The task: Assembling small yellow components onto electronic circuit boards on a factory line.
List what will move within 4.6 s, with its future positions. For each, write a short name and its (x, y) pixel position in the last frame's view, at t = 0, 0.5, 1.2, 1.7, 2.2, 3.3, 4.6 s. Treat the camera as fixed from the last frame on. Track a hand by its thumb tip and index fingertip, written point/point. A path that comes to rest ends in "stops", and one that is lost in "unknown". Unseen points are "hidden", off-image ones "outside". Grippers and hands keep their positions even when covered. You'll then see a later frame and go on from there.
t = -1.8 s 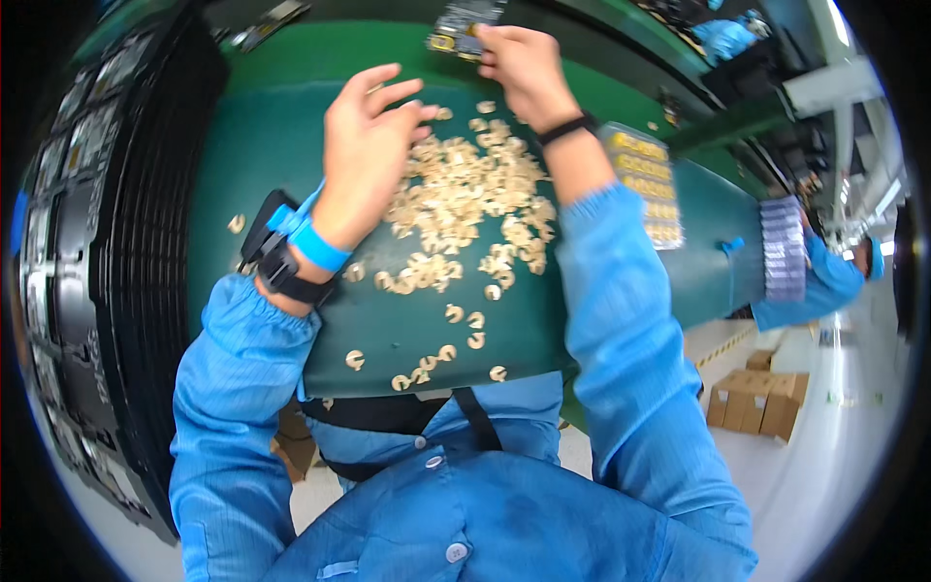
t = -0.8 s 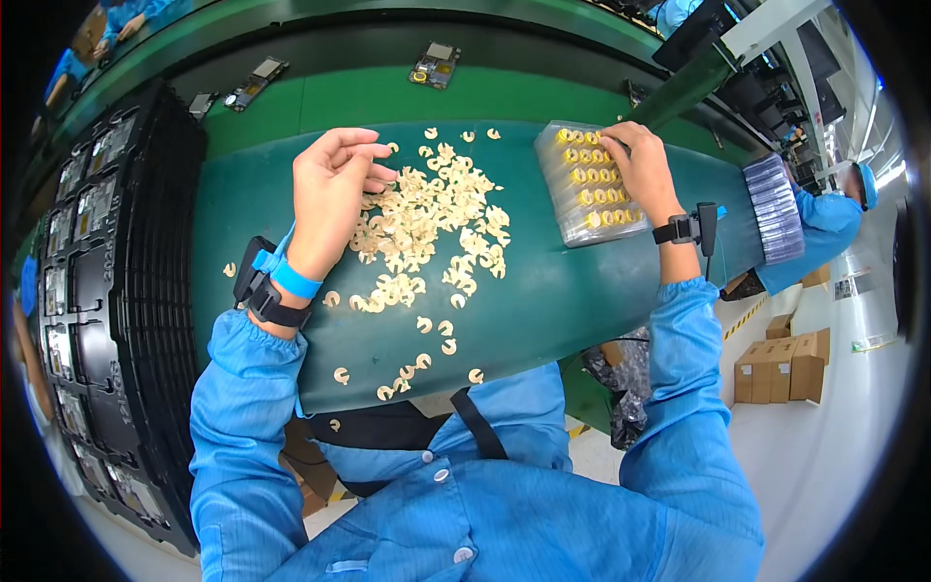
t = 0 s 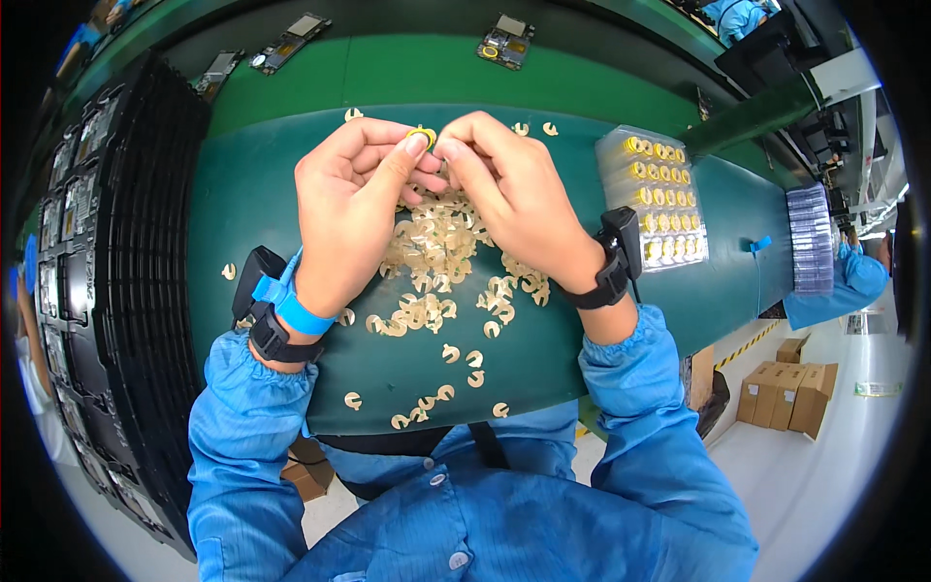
black circuit board: (288, 44) (288, 44) (288, 44) (288, 44) (288, 44) (288, 44) (469, 85)
small yellow ring: (420, 138) (427, 146) (439, 151) (418, 129) (439, 151) (443, 135) outside
left hand: (419, 147)/(423, 144) (422, 156)/(428, 159) (432, 160)/(452, 164) (406, 138)/(418, 125) (421, 159)/(427, 144) (442, 166)/(444, 139) (412, 132)/(422, 104)
right hand: (446, 157)/(452, 158) (447, 171)/(449, 169) (450, 178)/(454, 176) (457, 161)/(474, 185) (465, 140)/(453, 172) (455, 145)/(450, 141) (508, 75)/(575, 10)

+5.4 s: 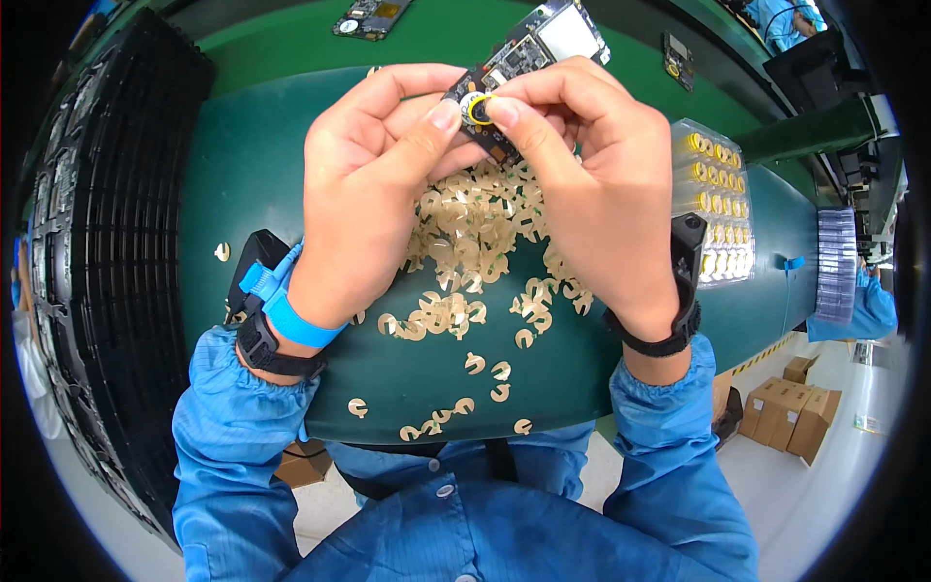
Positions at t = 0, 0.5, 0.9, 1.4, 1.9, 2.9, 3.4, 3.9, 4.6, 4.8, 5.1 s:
black circuit board: (527, 61) (518, 71) (513, 77) (508, 74) (508, 73) (514, 55) outside (469, 1) stops
black circuit board: (371, 15) (371, 15) (371, 15) (371, 15) (371, 15) (371, 15) (470, 10) (515, 13) (495, 35) (494, 26) (482, 43)
small yellow ring: (480, 109) (477, 107) (475, 109) (477, 105) (478, 101) (452, 90) (392, 16) (430, 21) stops
left hand: (449, 108)/(467, 79) (449, 104)/(467, 76) (445, 105)/(466, 73) (443, 119)/(474, 73) (455, 121)/(492, 72) (439, 88)/(439, 60) (365, 52)/(342, 35) (413, 88)/(408, 56) (429, 91)/(448, 76) (416, 85)/(437, 73) (421, 88)/(436, 75)
right hand: (506, 115)/(509, 112) (503, 115)/(505, 111) (515, 117)/(529, 114) (515, 105)/(525, 100) (518, 106)/(521, 100) (522, 103)/(519, 89) outside/(443, 26) (512, 24)/(551, 3) (493, 44)/outside (669, 132)/(699, 90) (712, 226)/(714, 203)

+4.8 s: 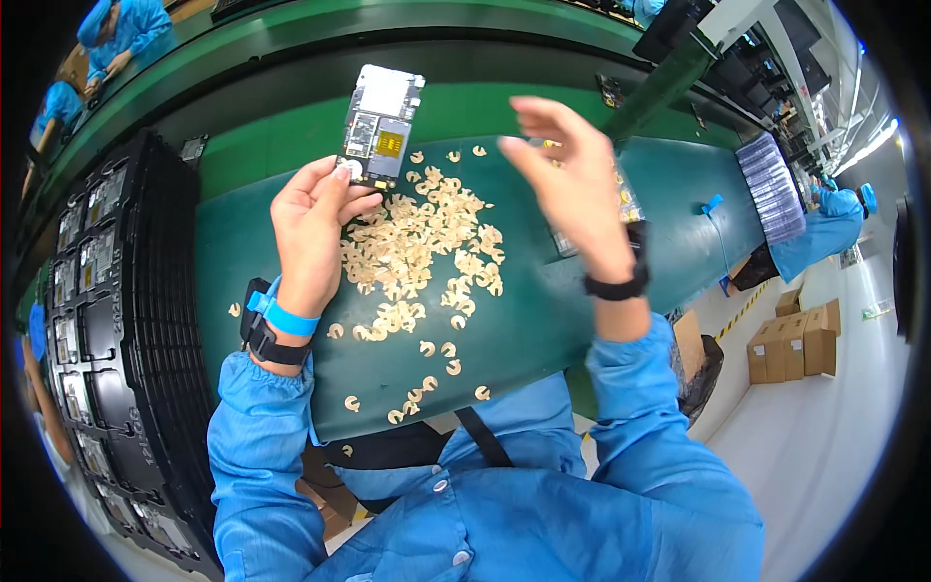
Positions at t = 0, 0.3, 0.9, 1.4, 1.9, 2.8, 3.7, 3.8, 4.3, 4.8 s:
black circuit board: (380, 125) (378, 137) (372, 138) (390, 150) (377, 154) (378, 158) (382, 145) (384, 149) (398, 157) (387, 150)
small yellow ring: hidden hidden hidden (532, 140) (370, 173) (383, 178) (375, 172) (378, 175) stops
left hand: (345, 173)/(356, 162) (348, 174)/(356, 163) (346, 175)/(345, 151) (363, 183)/(379, 173) (375, 186)/(383, 183) (375, 184)/(384, 181) (361, 181)/(371, 176) (374, 188)/(381, 182) (360, 179)/(391, 188) (372, 185)/(390, 182)
right hand: (511, 149)/(526, 112) (585, 202)/(583, 184) (566, 157)/(561, 146) (542, 137)/(539, 139) (388, 172)/(386, 173) (399, 193)/(400, 187) (397, 170)/(402, 181) (395, 182)/(393, 177) (405, 186)/(398, 173) (397, 185)/(399, 177)

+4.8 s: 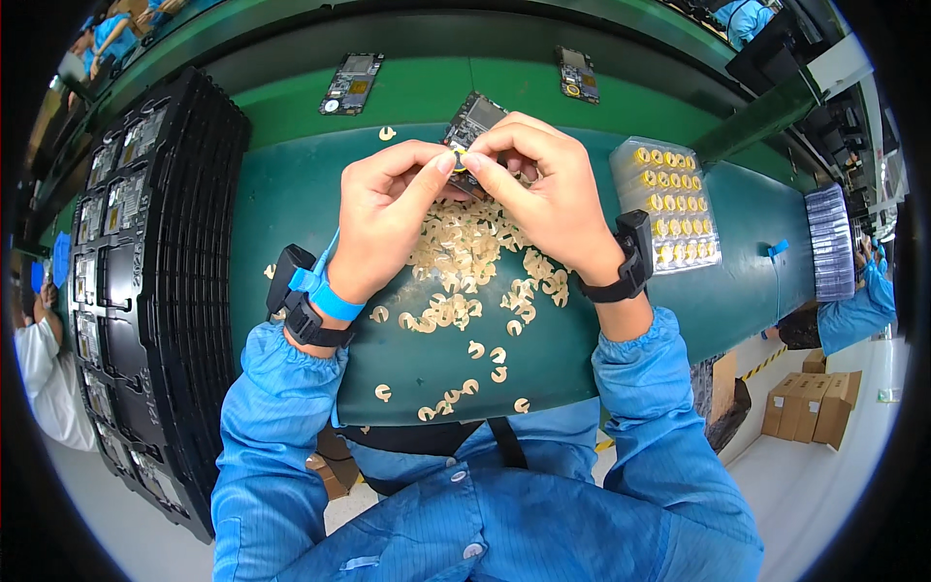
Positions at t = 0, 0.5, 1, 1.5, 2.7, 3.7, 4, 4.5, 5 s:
black circuit board: (474, 128) (485, 125) (493, 123) (490, 124) (480, 128) (431, 99) (371, 72) (502, 74) (502, 74)
small yellow ring: (460, 157) (462, 169) (460, 161) (462, 163) (450, 156) (419, 136) (359, 102) (389, 97) (389, 97)
left hand: (448, 163)/(468, 163) (439, 155)/(449, 130) (441, 155)/(462, 139) (450, 161)/(462, 138) (436, 155)/(446, 127) (414, 136)/(414, 116) (361, 121)/(327, 108) (373, 134)/(366, 106) (383, 138)/(386, 122)
right hand: (476, 168)/(480, 159) (480, 170)/(485, 171) (476, 168)/(484, 171) (476, 164)/(482, 170) (481, 168)/(467, 155) (472, 140)/(480, 144) (385, 93)/(395, 111) (579, 109)/(595, 104) (501, 107)/(522, 103)

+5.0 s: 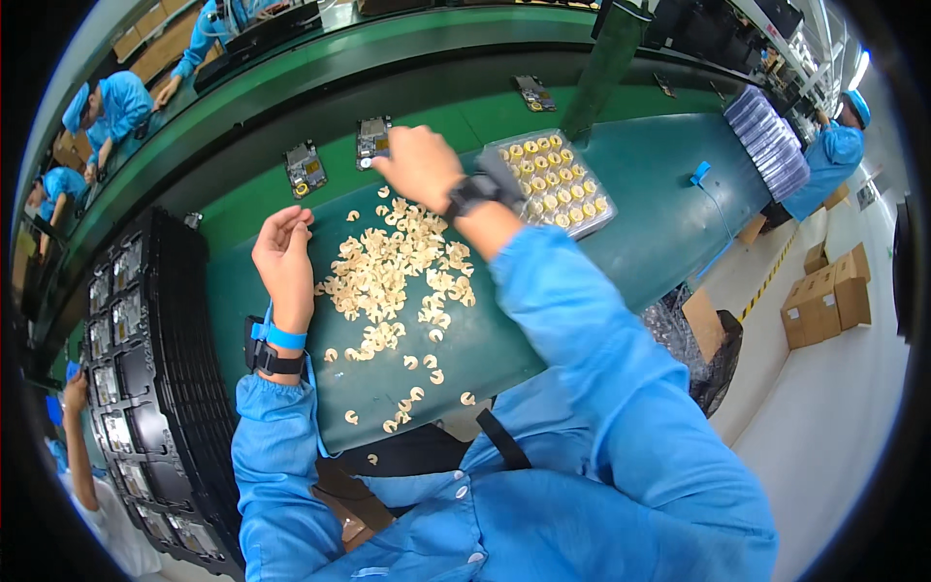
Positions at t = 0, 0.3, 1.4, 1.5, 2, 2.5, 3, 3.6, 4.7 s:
black circuit board: (374, 141) (367, 136) (305, 173) (310, 174) (334, 185) (331, 181) (347, 183) (354, 187) (360, 201)
small yellow ring: hidden hidden hidden hidden (448, 177) (326, 219) (340, 225) stops
left hand: (301, 225)/(300, 211) (304, 226)/(304, 212) (309, 222)/(312, 206) (309, 223)/(315, 210) (326, 229)/(334, 219) (323, 232)/(328, 227) (334, 232)/(337, 229) (339, 233)/(346, 227) (328, 224)/(351, 223)
right hand: (382, 167)/(400, 156) (365, 160)/(387, 120) (541, 153)/(541, 149) (541, 151)/(542, 148) (465, 170)/(461, 172) (343, 221)/(351, 216) (356, 229)/(363, 226) (358, 237)/(360, 230) (365, 225)/(360, 216)

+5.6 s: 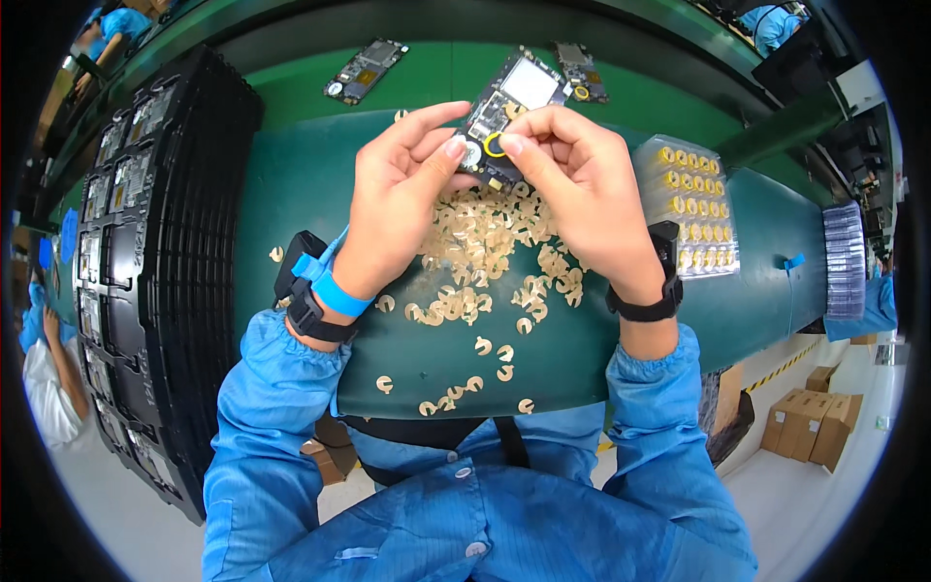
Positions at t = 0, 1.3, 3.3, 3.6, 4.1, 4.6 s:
black circuit board: (509, 113) (497, 130) (483, 131) (479, 135) (486, 102) (403, 53)
small yellow ring: (496, 144) (483, 152) (481, 149) (480, 150) (464, 144) (389, 72)
left hand: (462, 143)/(470, 112) (459, 136)/(482, 115) (467, 148)/(477, 105) (464, 148)/(473, 107) (454, 135)/(457, 99) (391, 107)/(369, 83)
right hand: (516, 140)/(515, 142) (502, 152)/(511, 160) (508, 167)/(509, 154) (507, 168)/(506, 154) (494, 157)/(489, 134) (421, 61)/(421, 74)

